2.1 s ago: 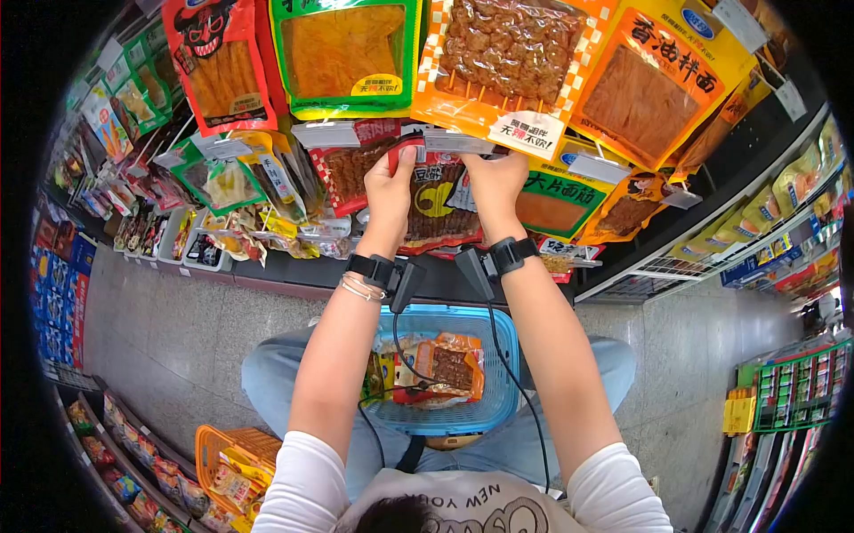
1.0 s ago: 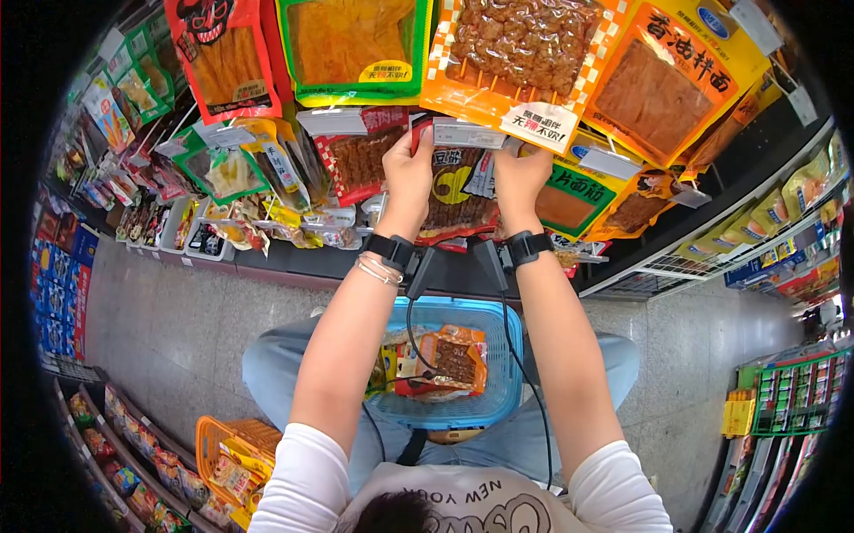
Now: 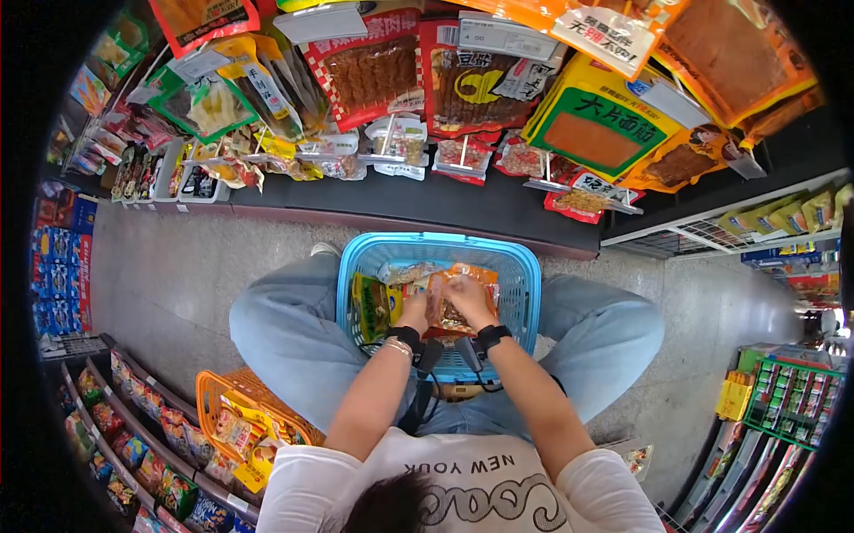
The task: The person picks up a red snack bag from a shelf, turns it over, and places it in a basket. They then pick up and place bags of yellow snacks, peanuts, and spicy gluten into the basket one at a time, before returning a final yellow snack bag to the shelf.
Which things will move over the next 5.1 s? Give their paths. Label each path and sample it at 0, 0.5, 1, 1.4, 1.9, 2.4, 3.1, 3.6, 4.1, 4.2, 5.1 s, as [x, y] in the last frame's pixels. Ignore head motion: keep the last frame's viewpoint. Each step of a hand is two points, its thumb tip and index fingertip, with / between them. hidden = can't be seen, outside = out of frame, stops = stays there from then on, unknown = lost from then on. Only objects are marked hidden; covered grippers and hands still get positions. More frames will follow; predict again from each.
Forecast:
orange checkered skewer snack bag: [454, 306] [454, 294] [456, 275] [449, 271] [455, 294] [470, 307] [427, 277] [452, 293] [432, 263] [442, 257] [647, 27]
left hand: [426, 288]/[433, 291] [428, 312]/[430, 314] [426, 282]/[433, 283] [420, 268]/[431, 267] [406, 256]/[418, 244] [443, 310]/[445, 292] [413, 284]/[420, 272] [426, 293]/[432, 279] [484, 326]/[461, 273] [457, 296]/[454, 272] [521, 18]/[514, 10]
right hand: [442, 287]/[447, 286] [463, 295]/[466, 297] [471, 292]/[473, 293] [472, 284]/[477, 269] [472, 296]/[472, 283] [484, 317]/[480, 300] [442, 322]/[446, 290] [479, 316]/[475, 301] [441, 334]/[458, 282] [441, 347]/[457, 292] [739, 0]/outside

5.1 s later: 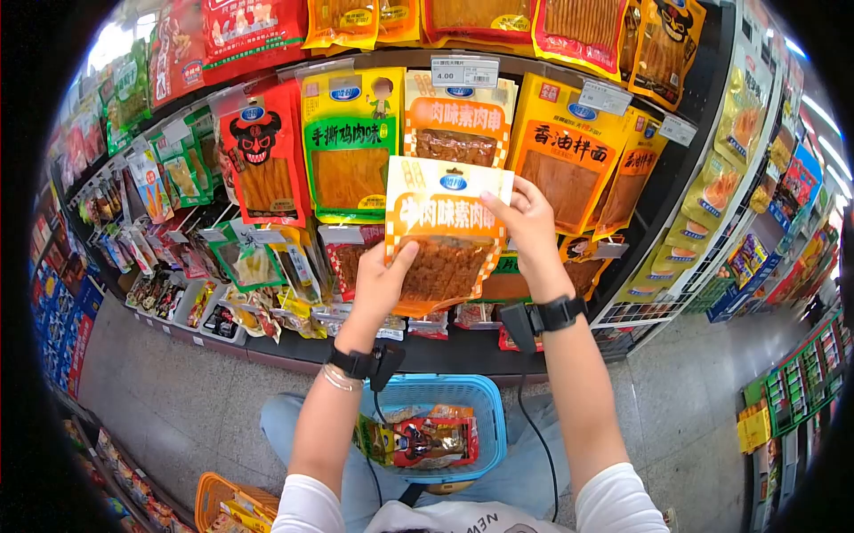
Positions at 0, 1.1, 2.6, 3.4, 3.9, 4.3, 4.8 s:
orange checkered skewer snack bag: [444, 236] [452, 156] [440, 227] stops
white and clear peanut bag: hidden hidden hidden hidden [438, 430] [430, 409] [424, 398]
left hand: [413, 245]/[415, 238] [427, 139]/[433, 140] [408, 404]/[408, 403] [438, 463]/[433, 456] [428, 418]/[423, 422] [407, 379]/[408, 382] [422, 399]/[423, 394]
right hand: [482, 196]/[504, 179] [475, 86]/[513, 80] [429, 409]/[434, 407] [447, 443]/[449, 442] [456, 414]/[455, 417] [434, 420]/[432, 412] [431, 418]/[432, 402]

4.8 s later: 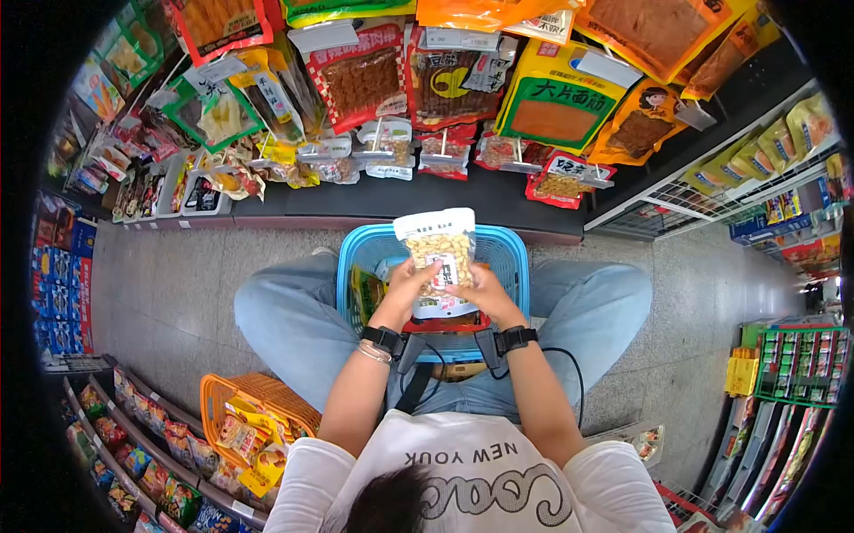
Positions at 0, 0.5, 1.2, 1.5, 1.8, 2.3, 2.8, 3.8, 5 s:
white and clear peanut bag: [439, 261] [429, 245] [442, 269] [438, 252] [443, 261] [440, 242] [426, 254] [407, 243] [378, 180]
left hand: [437, 263]/[438, 255] [415, 252]/[420, 242] [445, 289]/[437, 270] [438, 265]/[441, 258] [434, 263]/[441, 262] [448, 274]/[438, 239] [418, 247]/[427, 240] [395, 223]/[385, 215] [356, 159]/[361, 158]
right hand: [448, 289]/[449, 265] [456, 267]/[455, 258] [461, 264]/[460, 258] [458, 260]/[465, 238] [455, 281]/[452, 263] [441, 272]/[452, 253] [449, 274]/[457, 248] [412, 257]/[410, 234] [387, 172]/[394, 167]

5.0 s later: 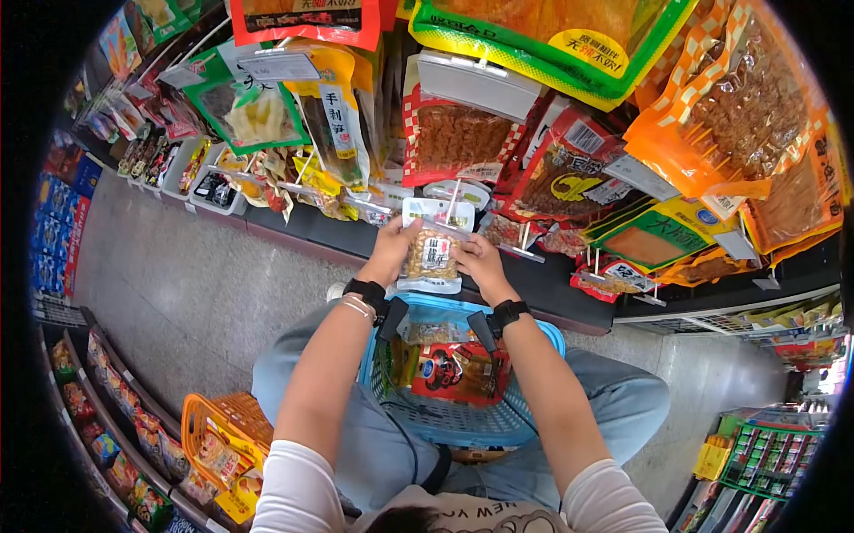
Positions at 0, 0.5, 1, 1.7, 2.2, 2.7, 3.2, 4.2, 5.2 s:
white and clear peanut bag: [434, 245] [431, 250] [437, 237] [441, 227] stops
white and clear peanut bag: [434, 333] [434, 333] [434, 333] [434, 333] [434, 333] [434, 333] [438, 330] [492, 354] [484, 375]
left hand: [419, 222]/[423, 219] [416, 242]/[420, 238] [419, 227]/[425, 223] [423, 214]/[426, 213] [427, 227]/[417, 216] [429, 335]/[425, 337] [455, 346]/[455, 332] [481, 338]/[479, 333] [475, 373]/[480, 363]
right hand: [452, 248]/[458, 240] [451, 244]/[459, 236] [458, 232]/[465, 222] [457, 234]/[474, 217] [468, 257]/[480, 239] [467, 362]/[464, 359] [462, 358]/[460, 357] [503, 363]/[509, 345] [511, 395]/[524, 373]

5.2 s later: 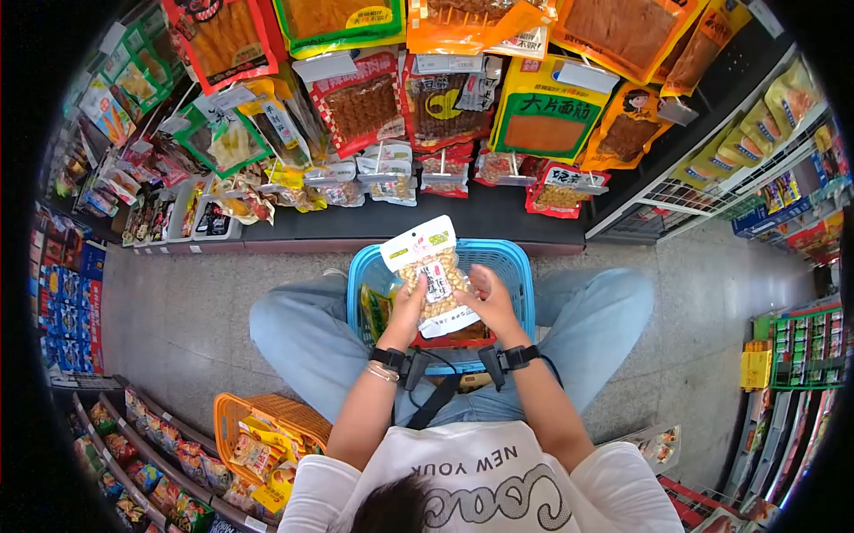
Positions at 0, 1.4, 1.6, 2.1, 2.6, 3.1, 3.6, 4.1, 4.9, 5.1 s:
white and clear peanut bag: [431, 277] [451, 276] [460, 284] stops
left hand: [421, 275]/[430, 272] [433, 277]/[439, 275] [443, 282]/[449, 279] [436, 278]/[447, 276] stops
right hand: [460, 290]/[469, 270] [466, 298]/[464, 279] [471, 295]/[470, 281] [482, 282]/[471, 276] stops

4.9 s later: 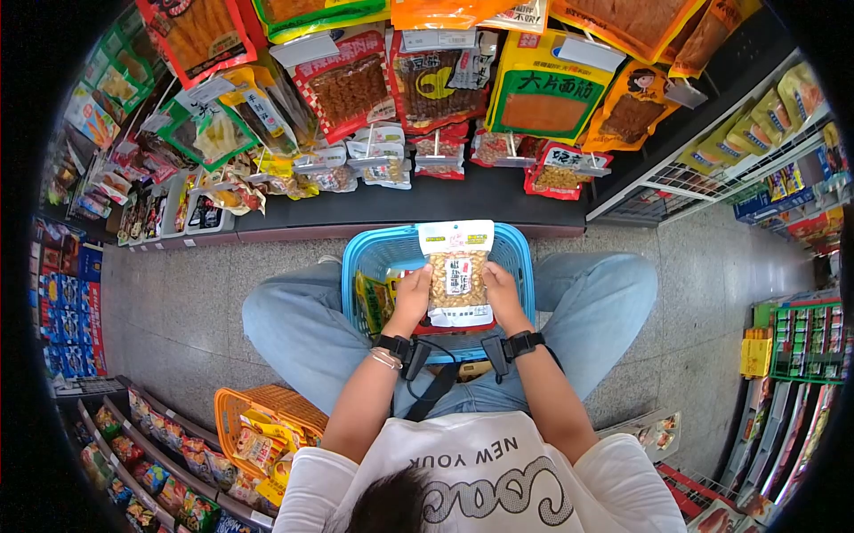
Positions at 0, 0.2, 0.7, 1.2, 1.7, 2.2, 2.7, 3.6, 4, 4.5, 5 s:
white and clear peanut bag: [458, 273] [457, 272] [453, 271] [451, 270] [453, 271] [447, 268] [454, 270] [395, 222] [376, 203] [370, 188] [375, 183]
left hand: [429, 267]/[435, 271] [427, 265]/[440, 269] [425, 263]/[439, 266] [437, 267]/[442, 264] [438, 269]/[444, 263] [433, 266]/[438, 264] [427, 264]/[439, 263] [390, 221]/[385, 219] [371, 205]/[363, 204] [363, 191]/[353, 191] [364, 186]/[357, 187]
right hand: [483, 269]/[474, 268] [482, 270]/[472, 268] [477, 271]/[470, 269] [476, 271]/[470, 268] [479, 270]/[474, 267] [472, 273]/[467, 262] [459, 276]/[460, 262] [396, 196]/[401, 194] [374, 175]/[379, 173] [374, 167]/[379, 161] [380, 166]/[385, 157]

